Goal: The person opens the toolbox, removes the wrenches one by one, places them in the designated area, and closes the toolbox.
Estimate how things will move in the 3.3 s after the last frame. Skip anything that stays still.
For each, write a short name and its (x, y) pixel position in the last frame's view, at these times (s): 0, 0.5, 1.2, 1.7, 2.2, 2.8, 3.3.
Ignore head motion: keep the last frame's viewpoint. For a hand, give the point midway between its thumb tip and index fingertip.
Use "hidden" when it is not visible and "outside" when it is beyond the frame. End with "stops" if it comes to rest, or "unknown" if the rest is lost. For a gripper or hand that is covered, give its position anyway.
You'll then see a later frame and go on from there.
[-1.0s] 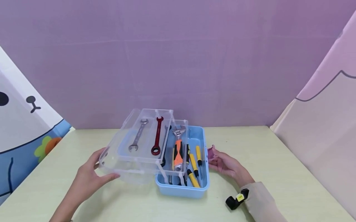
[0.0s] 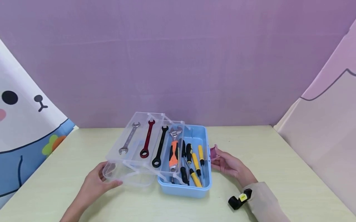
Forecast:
right hand: (211, 151) (211, 151) (211, 150) (210, 152) (211, 154) (220, 148) (204, 135)

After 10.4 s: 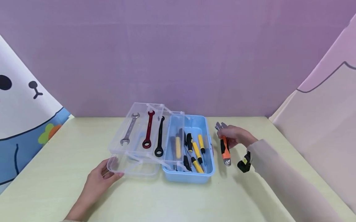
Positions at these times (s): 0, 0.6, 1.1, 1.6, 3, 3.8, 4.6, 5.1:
orange-handled adjustable wrench: (224, 144) (223, 150) (224, 153) stops
right hand: (220, 138) (220, 145) (220, 146) (219, 148) (221, 146) (220, 136) (212, 127) (200, 121)

